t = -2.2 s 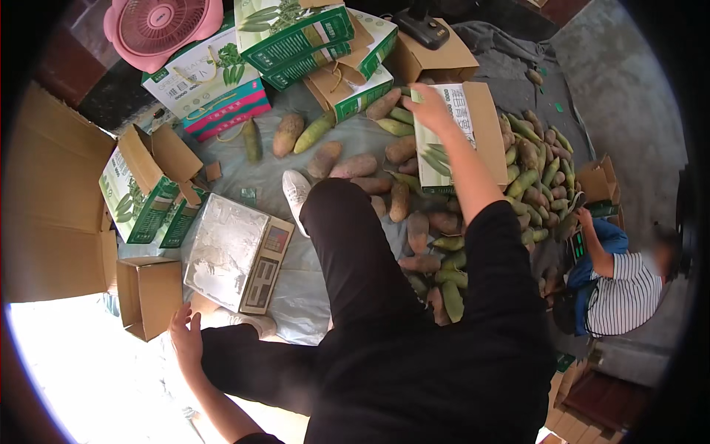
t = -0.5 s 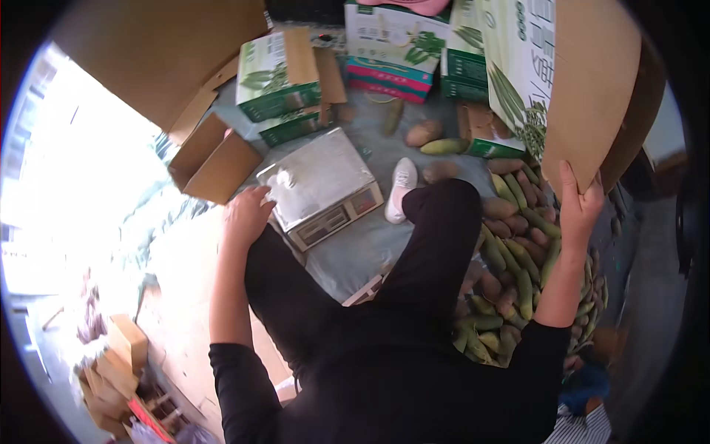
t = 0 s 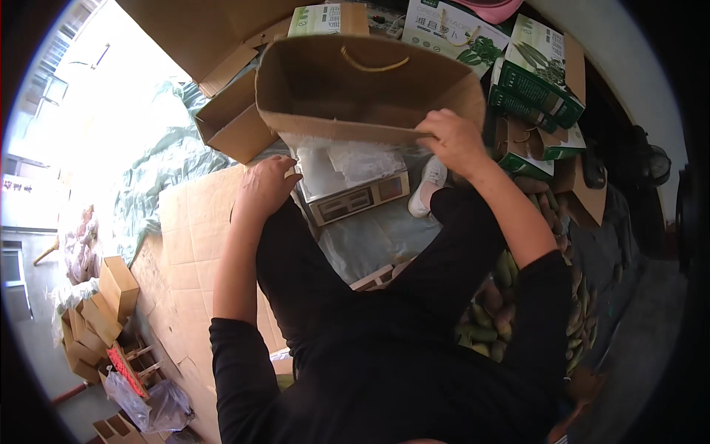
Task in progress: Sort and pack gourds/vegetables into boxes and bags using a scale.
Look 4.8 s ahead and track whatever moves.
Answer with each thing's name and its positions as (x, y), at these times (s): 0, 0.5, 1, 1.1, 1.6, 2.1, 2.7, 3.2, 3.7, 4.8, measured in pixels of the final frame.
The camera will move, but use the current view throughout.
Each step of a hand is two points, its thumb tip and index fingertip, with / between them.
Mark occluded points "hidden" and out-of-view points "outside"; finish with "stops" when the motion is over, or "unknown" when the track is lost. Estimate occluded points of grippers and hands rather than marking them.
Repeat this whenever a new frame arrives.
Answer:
green and white cardboard gift box with rope handle: (368, 94) (348, 125) (356, 131) (357, 130) (355, 127) (346, 129) (345, 126) (343, 125) (344, 135) (351, 137)
reddish-brown radish: (460, 306) (460, 306) (460, 306) (460, 306) (460, 306) hidden hidden (516, 164) (360, 134) hidden
left hand: (297, 176)/(292, 165) (291, 175)/(288, 171) (284, 170)/(283, 162) (283, 169)/(283, 161) (287, 163)/(292, 142) (291, 169)/(291, 144) (323, 167)/(321, 140) (320, 167)/(326, 163) (314, 177)/(321, 174) (315, 177)/(313, 168)
right hand: (423, 142)/(423, 135) (406, 143)/(399, 127) (502, 201)/(504, 192) (501, 234)/(502, 227) (457, 313)/(463, 308) (448, 321)/(456, 304) (471, 305)/(475, 295) (518, 185)/(527, 167) (389, 150)/(385, 122) (496, 267)/(498, 266)

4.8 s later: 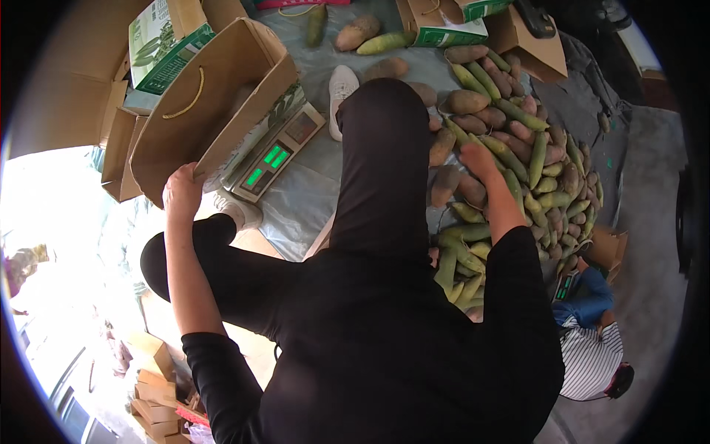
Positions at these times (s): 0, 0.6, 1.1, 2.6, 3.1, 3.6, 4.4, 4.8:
plump brown radish: (444, 185) (443, 183) (469, 188) hidden hidden hidden (241, 107) (241, 107)
thick green radish: hidden hidden hidden hidden hidden hidden (466, 147) outside
right hand: (462, 157)/(464, 155) (441, 184)/(457, 176) (442, 180)/(449, 178) (196, 141)/(183, 115) (450, 137)/(451, 125) (442, 264)/(454, 255) (456, 159)/(473, 132) (311, 19)/outside

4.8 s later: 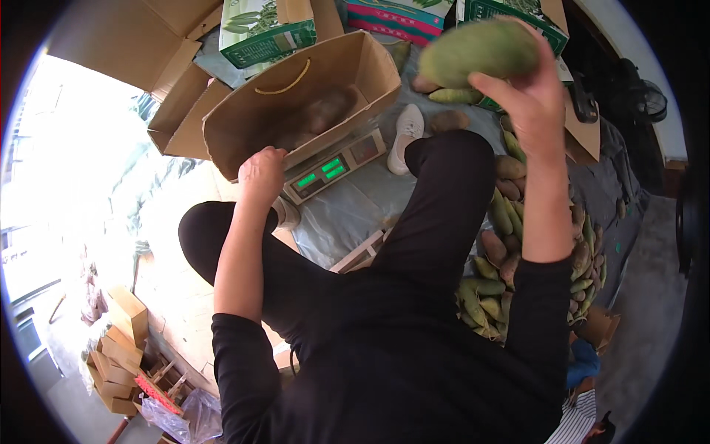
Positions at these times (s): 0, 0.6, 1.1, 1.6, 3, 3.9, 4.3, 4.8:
thick green radish: (477, 53) (309, 115) stops
green radish: hidden hidden hidden hidden (497, 206) (355, 104) hidden hidden
left hand: (277, 164)/(283, 157) (281, 162)/(284, 158) (273, 157)/(271, 147) (268, 158)/(262, 150) (279, 164)/(278, 157) (271, 161)/(270, 151) (269, 161)/(266, 151) (269, 155)/(265, 144)
right hand: (479, 76)/(499, 22) (295, 108)/(284, 76) (498, 155)/(500, 141) (460, 286)/(464, 277) (505, 214)/(521, 202) (412, 65)/(420, 42) (481, 218)/(485, 210) (435, 301)/(438, 294)

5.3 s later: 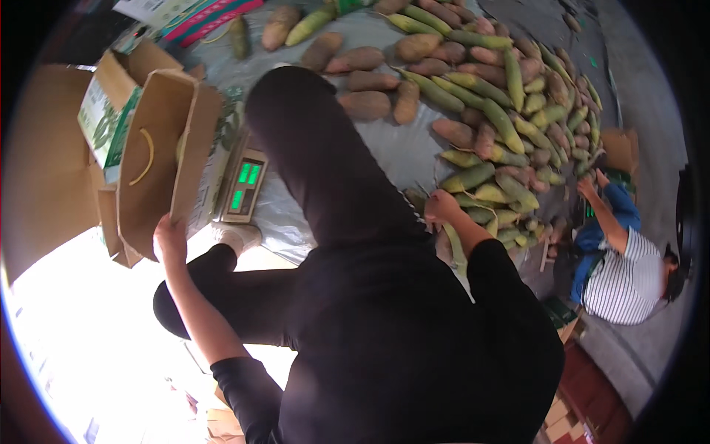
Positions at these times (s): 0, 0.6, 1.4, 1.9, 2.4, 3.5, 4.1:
long reddish-brown radish: (433, 219) (337, 12) (181, 156) stops
slender green radish: (423, 206) (423, 206) (423, 206) (423, 206) hidden (305, 30) (172, 132)
right hand: (428, 210)/(432, 197) (345, 15)/outside (434, 121)/(435, 112) (431, 204)/(435, 196) (414, 198)/(411, 187) (344, 23)/outside (302, 67)/(305, 49)

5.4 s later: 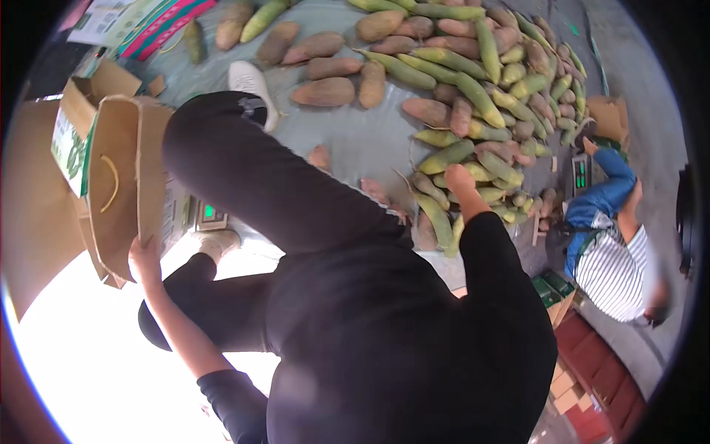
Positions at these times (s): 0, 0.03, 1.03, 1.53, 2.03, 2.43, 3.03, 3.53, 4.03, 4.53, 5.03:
green and white cardboard gift box with rope handle: (133, 186) (130, 194) (121, 194) (124, 196) (128, 190) (129, 190) (132, 179) (126, 188) (115, 206) (108, 216) (104, 224)
pale green radish with thin root: (473, 173) (468, 169) outside (139, 187) stops
long curved green radish: (436, 220) (436, 220) (436, 220) (436, 220) (436, 220) (436, 220) hidden hidden (419, 176) (216, 51) (120, 195)
left hand: (149, 245)/(143, 240) (149, 246)/(143, 241) (151, 244)/(148, 243) (150, 245)/(148, 241) (143, 240)/(138, 233) (131, 236)/(130, 232) (130, 232)/(129, 228) (125, 235)/(125, 231) (117, 252)/(115, 247) (117, 253)/(115, 249) (110, 264)/(109, 259)
right hand: (443, 171)/(444, 171) (442, 167)/(444, 169) outside (64, 157)/(64, 160) (386, 98)/(383, 99) (422, 179)/(422, 181) (413, 204)/(409, 189) (418, 194)/(420, 191) (405, 149)/(411, 156) outside/(264, 8) (83, 160)/(89, 158)

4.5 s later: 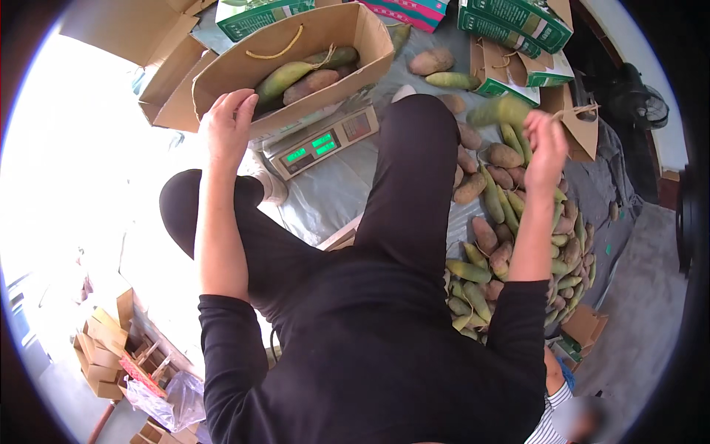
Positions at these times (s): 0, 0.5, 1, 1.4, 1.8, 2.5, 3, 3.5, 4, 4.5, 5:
green and white cardboard gift box with rope handle: (293, 69) (289, 69) (292, 68) (298, 68) (299, 71) (288, 71) (282, 72) (205, 121) (209, 268) (234, 276) (230, 281)
long curved green radish: (499, 112) (296, 69) (291, 112) stops
left hand: (254, 97)/(250, 93) (241, 96)/(239, 92) (252, 98)/(247, 93) (251, 101)/(249, 98) (236, 95)/(237, 89) (199, 115)/(194, 128) (219, 122)/(217, 131) (178, 188)/(181, 196) (221, 328)/(229, 335) (231, 337)/(232, 344) (258, 307)/(256, 302)
right hand: (547, 116)/(531, 125) (368, 24)/(363, 28) (383, 22)/(381, 21) (389, 31)/(395, 23) (385, 32)/(396, 25) (376, 43)/(398, 46) (387, 39)/(398, 42) (280, 41)/(296, 38) (208, 199)/(212, 196) (212, 117)/(221, 113) (351, 78)/(354, 79)

